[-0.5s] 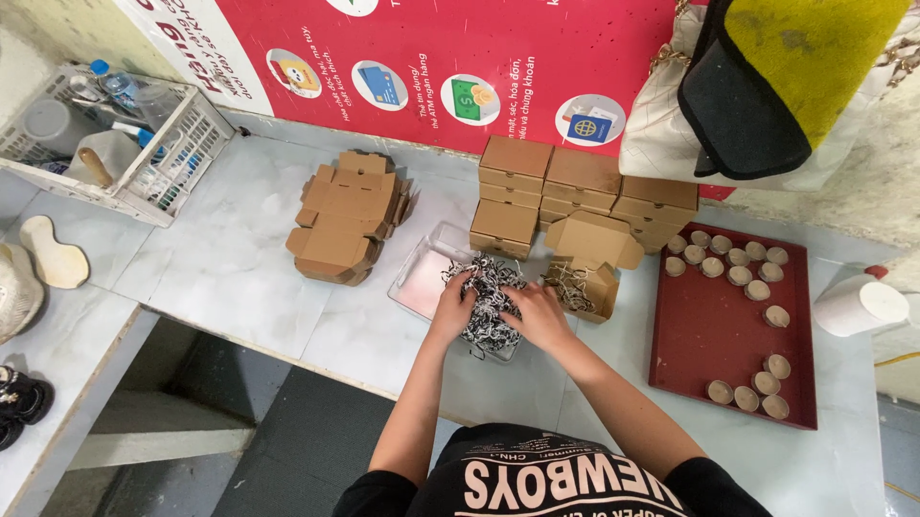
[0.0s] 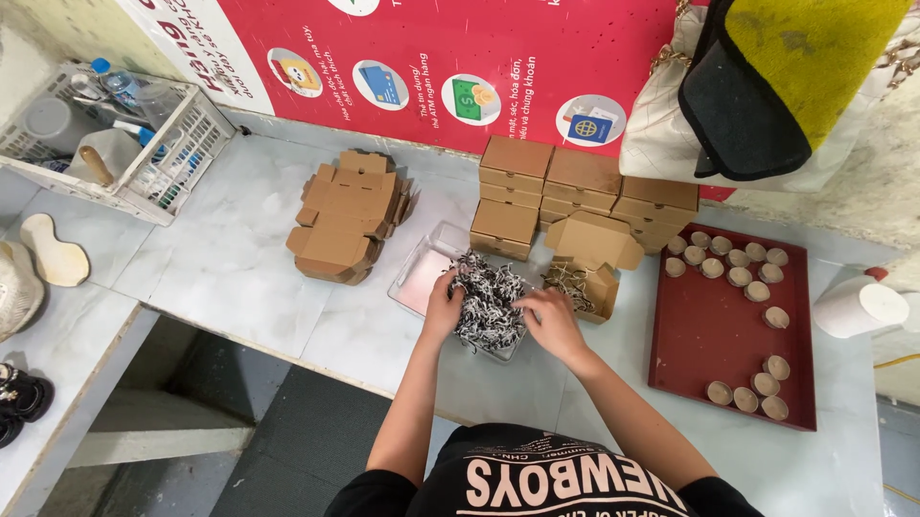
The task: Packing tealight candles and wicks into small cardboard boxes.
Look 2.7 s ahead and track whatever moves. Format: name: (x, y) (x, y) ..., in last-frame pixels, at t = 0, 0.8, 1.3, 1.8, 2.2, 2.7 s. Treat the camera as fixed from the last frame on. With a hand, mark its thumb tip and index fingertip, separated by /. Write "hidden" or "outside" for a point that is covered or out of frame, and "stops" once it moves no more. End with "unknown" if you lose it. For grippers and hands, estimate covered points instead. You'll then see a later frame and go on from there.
small bunch of candle wicks: (516, 309) (514, 293) (548, 279) (590, 284) (569, 284) (575, 287)
left hand: (461, 289)/(461, 271) (486, 315)/(482, 297) (479, 308)/(473, 293) (477, 305)/(466, 292) (468, 310)/(455, 298) (485, 307)/(477, 284)
right hand: (527, 314)/(514, 308) (520, 297)/(519, 290) (562, 278)/(555, 270) (611, 293)/(606, 286) (578, 296)/(568, 283) (606, 284)/(597, 271)

